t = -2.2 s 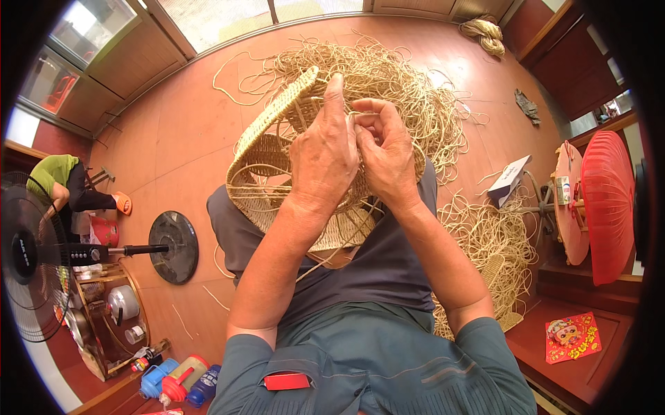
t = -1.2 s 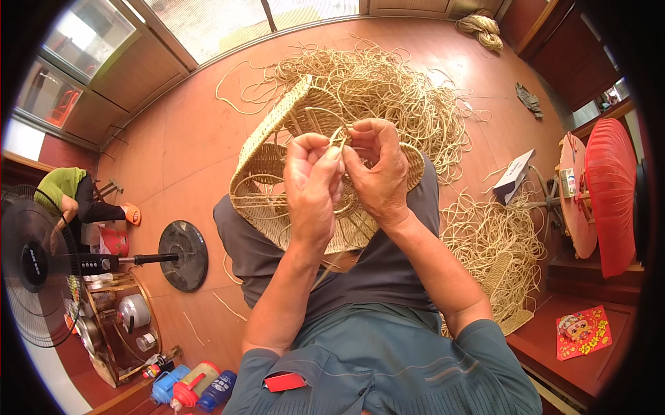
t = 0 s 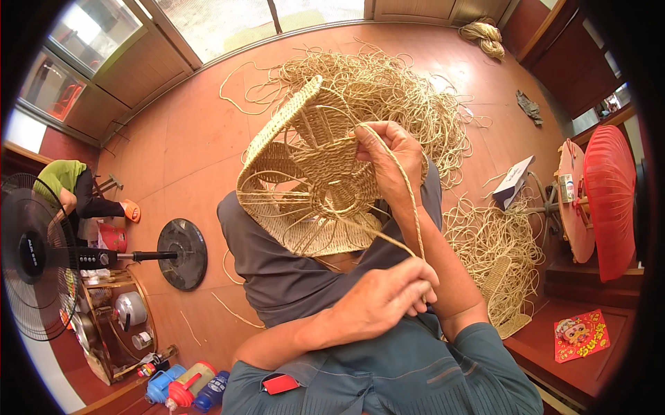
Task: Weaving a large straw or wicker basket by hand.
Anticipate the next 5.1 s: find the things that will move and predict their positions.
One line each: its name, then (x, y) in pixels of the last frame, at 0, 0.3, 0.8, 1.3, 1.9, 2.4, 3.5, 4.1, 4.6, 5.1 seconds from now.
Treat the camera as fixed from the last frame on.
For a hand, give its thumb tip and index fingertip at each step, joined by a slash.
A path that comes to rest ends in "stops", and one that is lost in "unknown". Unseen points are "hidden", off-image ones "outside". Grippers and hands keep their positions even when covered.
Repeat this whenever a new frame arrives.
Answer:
straw weaving strand: (414, 207) (416, 222) (426, 191) (415, 166) (366, 119) (355, 134) (370, 140) (371, 143) (366, 138) (229, 165)
left hand: (421, 283)/(430, 279) (358, 206)/(364, 176) (346, 127)/(339, 108) (327, 145)/(324, 136) (303, 142)/(299, 138) (307, 102)/(304, 98) (310, 141)/(296, 131) (310, 150)/(298, 141) (257, 163)/(247, 161) (199, 183)/(196, 181)
right hand: (359, 128)/(359, 128) (361, 131)/(358, 128) (356, 138)/(353, 131) (356, 141)/(357, 130) (348, 151)/(342, 134) (326, 177)/(327, 135) (328, 163)/(325, 137) (330, 166)/(326, 141) (330, 166)/(327, 138) (316, 160)/(315, 142)

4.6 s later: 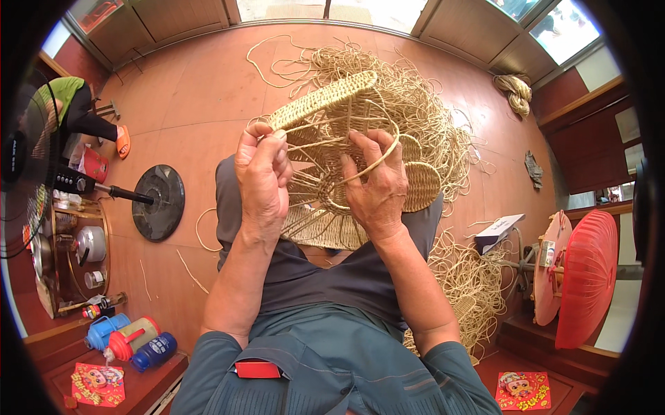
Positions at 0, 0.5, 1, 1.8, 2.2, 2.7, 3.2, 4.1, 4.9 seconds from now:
straw weaving strand: (393, 145) (244, 125) (197, 120) (271, 139) (264, 140) (261, 143) (325, 124) (336, 204) (315, 202)
left hand: (278, 133)/(269, 127) (208, 134)/(205, 131) (165, 138)/(166, 136) (309, 142)/(314, 125) (319, 149)/(330, 127) (324, 151)/(322, 125) (326, 146)/(323, 120) (320, 134)/(318, 134) (315, 124)/(314, 130)
right hand: (347, 160)/(355, 132) (337, 150)/(343, 132) (319, 135)/(329, 141) (323, 136)/(332, 144) (338, 137)/(338, 125) (338, 135)/(335, 126) (351, 138)/(350, 133) (340, 273)/(350, 265) (355, 149)/(355, 140)

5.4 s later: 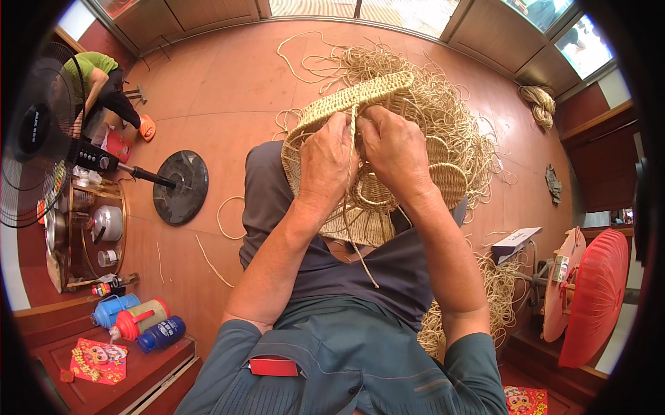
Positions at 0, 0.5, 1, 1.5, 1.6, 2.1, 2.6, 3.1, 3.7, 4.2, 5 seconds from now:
straw weaving strand: (348, 187) (357, 182) (420, 129) (471, 112) (501, 104) (465, 139) (406, 168) (387, 157) (466, 132) (444, 139) (411, 129)
left hand: (350, 125)/(347, 124) (351, 129)/(350, 127) (373, 134)/(375, 125) (389, 127)/(390, 122) (389, 124)/(388, 120) (394, 133)/(392, 127) (394, 133)/(391, 126) (396, 134)/(392, 126) (417, 137)/(412, 131) (422, 134)/(413, 136) (402, 127)/(403, 119)
right hand: (363, 118)/(367, 120) (380, 136)/(372, 143) (461, 147)/(445, 156) (513, 115)/(497, 99) (470, 109)/(462, 87) (412, 120)/(419, 93) (412, 123)/(415, 106) (456, 135)/(460, 130) (504, 152)/(508, 147) (468, 156)/(467, 148) (419, 135)/(416, 133)

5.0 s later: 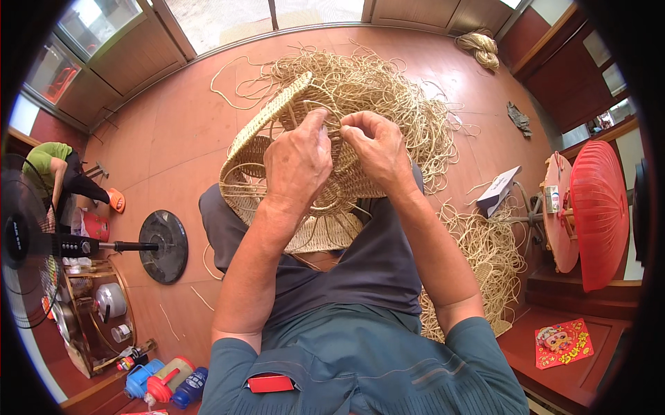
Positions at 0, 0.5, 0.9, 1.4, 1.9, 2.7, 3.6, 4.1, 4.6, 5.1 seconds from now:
straw weaving strand: (335, 124) (335, 128) (359, 161) (294, 115) (322, 113) (324, 132) (263, 111) (285, 110) (299, 117) (251, 159)
left hand: (323, 127)/(323, 118) (335, 133)/(327, 134) (389, 203)/(373, 208) (265, 108)/(286, 137) (313, 120)/(323, 127) (309, 153)/(298, 163) (244, 90)/(234, 95) (279, 123)/(269, 105) (298, 135)/(268, 102) (224, 151)/(221, 135)
right hand: (345, 128)/(344, 126) (345, 130)/(344, 126) (335, 141)/(344, 128) (343, 123)/(349, 121) (341, 123)/(338, 121) (343, 123)/(350, 117) (317, 163)/(314, 129) (308, 162)/(309, 131) (313, 158)/(311, 131) (304, 157)/(301, 135)

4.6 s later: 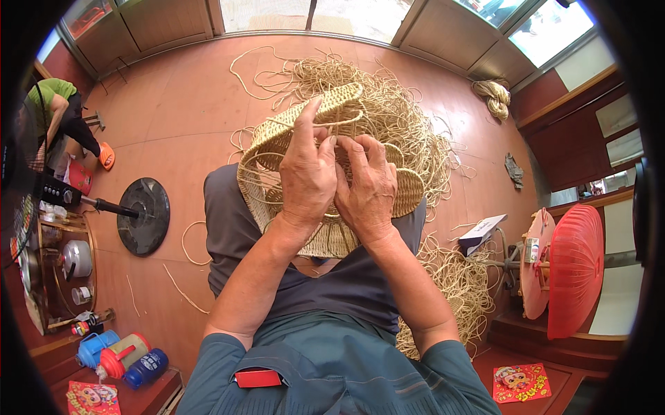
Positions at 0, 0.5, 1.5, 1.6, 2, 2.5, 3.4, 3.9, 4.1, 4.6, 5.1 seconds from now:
straw weaving strand: (338, 122) (278, 149) (248, 166) (247, 162) (248, 162) (252, 159) (330, 140) (350, 156) (350, 144) (329, 140) (301, 166)
left hand: (330, 139)/(313, 98) (255, 134)/(253, 116) (301, 151)/(303, 136) (302, 149)/(308, 135) (315, 155)/(323, 136) (316, 159)/(319, 130) (313, 159)/(308, 137) (304, 138)/(301, 139) (302, 137)/(297, 139) (303, 133)/(300, 140) (305, 141)/(302, 135)
right hand: (337, 164)/(344, 139) (330, 161)/(335, 140) (313, 142)/(320, 148) (316, 144)/(321, 146) (330, 144)/(330, 135) (328, 140)/(332, 134) (336, 148)/(331, 151) (319, 170)/(320, 151) (335, 152)/(338, 133) (332, 139)/(331, 115) (319, 134)/(329, 94)

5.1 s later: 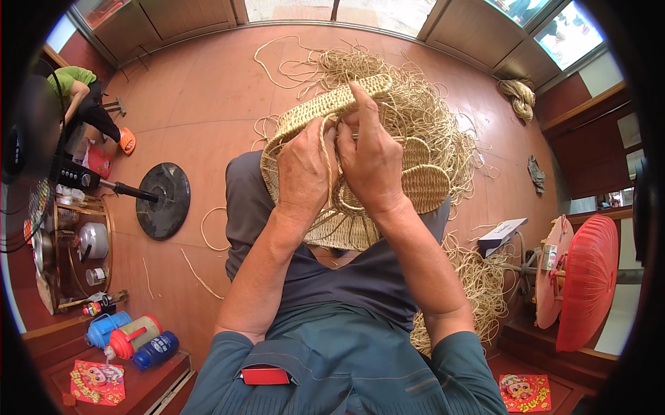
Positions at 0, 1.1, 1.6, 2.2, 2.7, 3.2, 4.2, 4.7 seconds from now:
straw weaving strand: (326, 156) (419, 135) (375, 101) (385, 113) (391, 116) (394, 134) (377, 137) (377, 136)
left hand: (331, 130)/(328, 124) (359, 134)/(362, 126) (371, 127)/(366, 124) (375, 134)/(369, 130) (375, 133)/(370, 129) (375, 136)/(370, 131) (344, 141)/(344, 124) (360, 146)/(353, 137)
right hand: (345, 124)/(356, 84) (418, 141)/(430, 143) (396, 115)/(407, 106) (387, 124)/(390, 103) (398, 127)/(401, 122) (414, 128)/(411, 127) (403, 127)/(404, 125) (405, 129)/(405, 127)

